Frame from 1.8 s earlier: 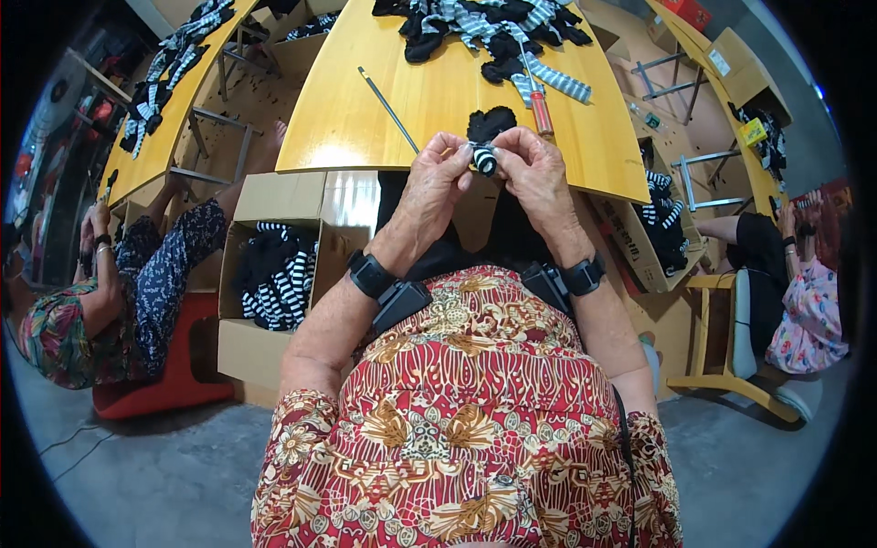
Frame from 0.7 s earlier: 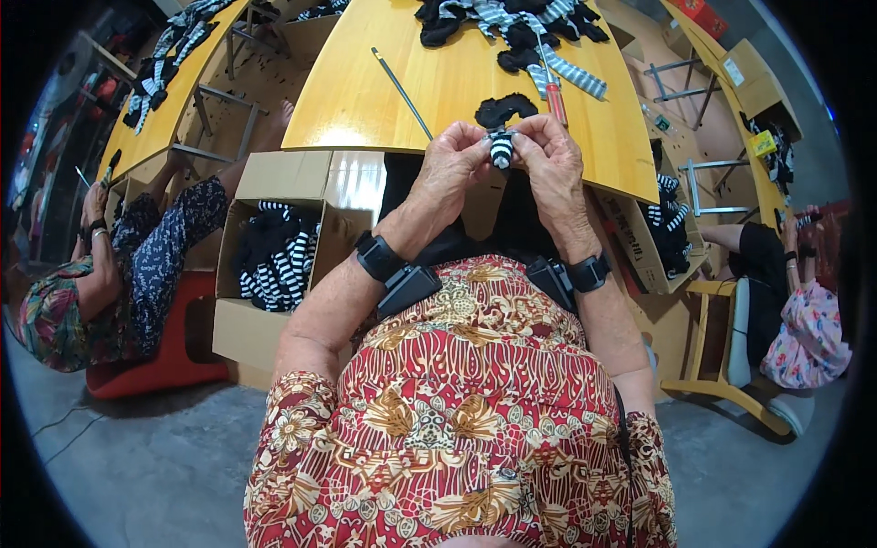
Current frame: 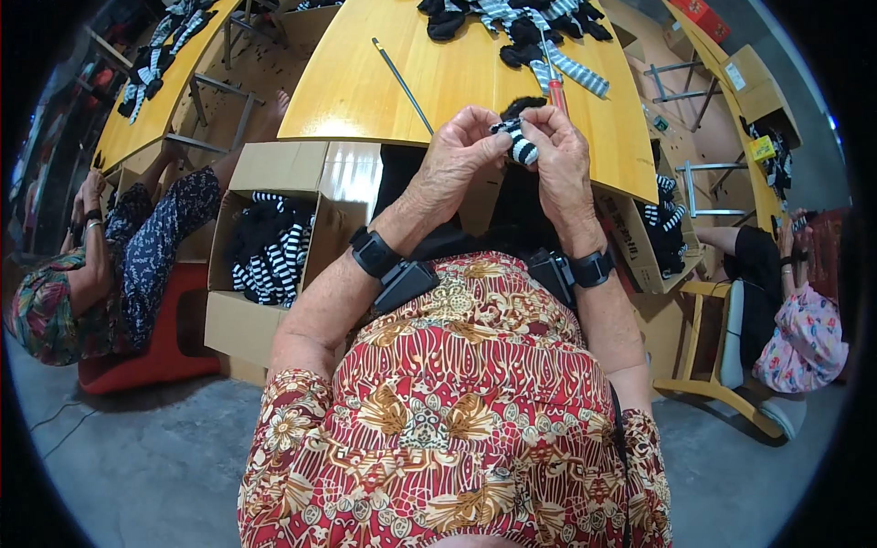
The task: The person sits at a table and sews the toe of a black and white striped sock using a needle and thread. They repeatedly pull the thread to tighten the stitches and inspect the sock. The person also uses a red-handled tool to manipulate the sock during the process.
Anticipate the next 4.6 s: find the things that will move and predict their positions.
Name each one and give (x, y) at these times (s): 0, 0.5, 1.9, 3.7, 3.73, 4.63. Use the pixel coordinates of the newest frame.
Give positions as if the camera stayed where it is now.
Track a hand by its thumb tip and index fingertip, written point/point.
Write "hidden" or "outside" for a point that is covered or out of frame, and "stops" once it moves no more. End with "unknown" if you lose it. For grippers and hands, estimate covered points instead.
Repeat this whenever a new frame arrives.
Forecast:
black and white striped sock: (518, 136) (508, 122) (508, 125) (523, 144) (521, 146) (497, 149)
left hand: (503, 129)/(500, 125) (492, 111)/(489, 107) (491, 114)/(493, 114) (505, 142)/(524, 140) (502, 142)/(523, 141) (497, 133)/(499, 135)
right hand: (523, 122)/(522, 118) (525, 116)/(519, 121) (523, 121)/(524, 120) (535, 122)/(532, 122) (535, 123)/(531, 123) (521, 145)/(517, 145)

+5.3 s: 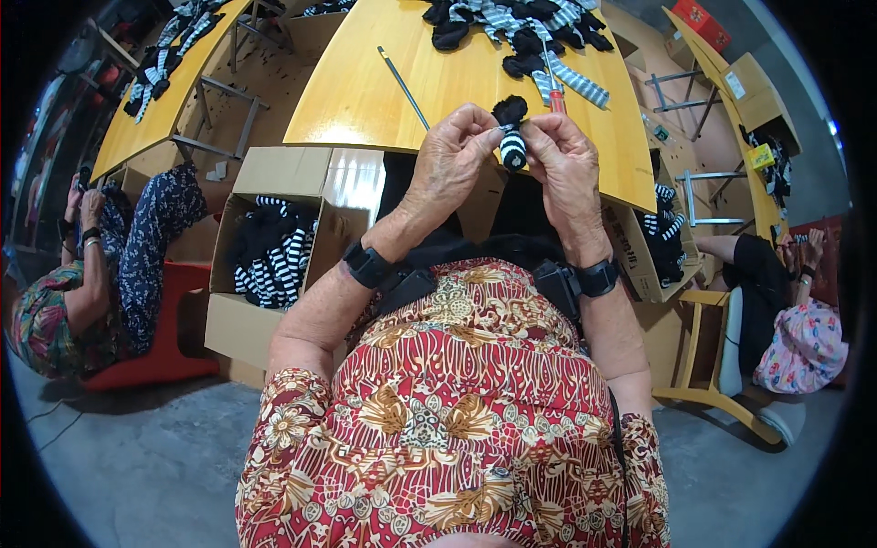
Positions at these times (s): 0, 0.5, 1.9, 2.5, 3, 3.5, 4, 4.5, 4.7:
black and white striped sock: (511, 137) (501, 133) (479, 118) (486, 128) (497, 148) (493, 176) (498, 177) (506, 161) (507, 162)
left hand: (501, 134)/(500, 137) (489, 124)/(487, 118) (463, 108)/(461, 104) (470, 109)/(472, 105) (483, 125)/(482, 122) (498, 148)/(497, 143) (504, 148)/(502, 141) (493, 146)/(497, 137) (489, 142)/(491, 134)
right hand: (527, 128)/(526, 128) (520, 127)/(518, 129) (548, 457)/(530, 426) (538, 440)/(501, 437) (538, 146)/(524, 132) (522, 169)/(516, 156) (521, 169)/(517, 163) (527, 161)/(533, 155) (527, 160)/(534, 158)

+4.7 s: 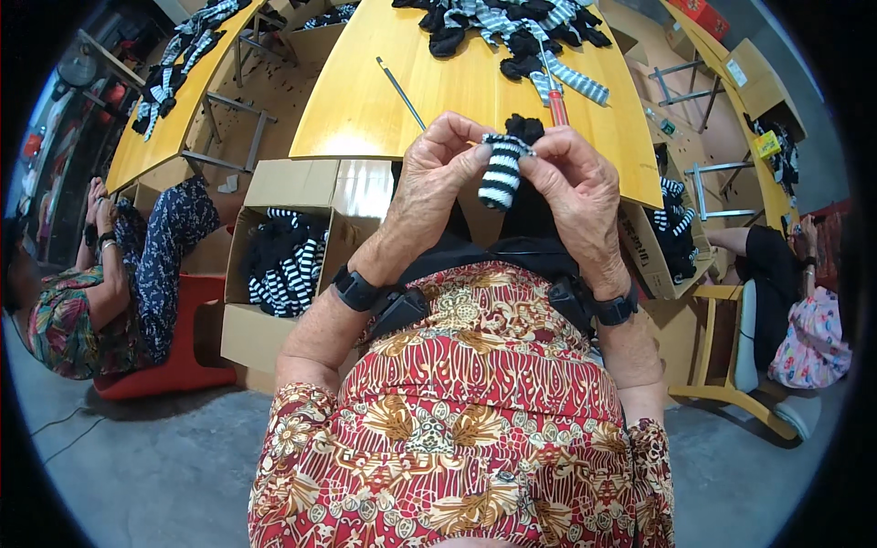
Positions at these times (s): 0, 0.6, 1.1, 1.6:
black and white striped sock: (504, 164) (522, 163) (523, 183) (499, 222)
left hand: (486, 146)/(488, 138) (510, 152)/(504, 140) (509, 178)/(510, 158) (500, 166)/(503, 165)
right hand: (524, 161)/(530, 160) (539, 158)/(543, 147) (530, 176)/(536, 169) (523, 196)/(526, 197)

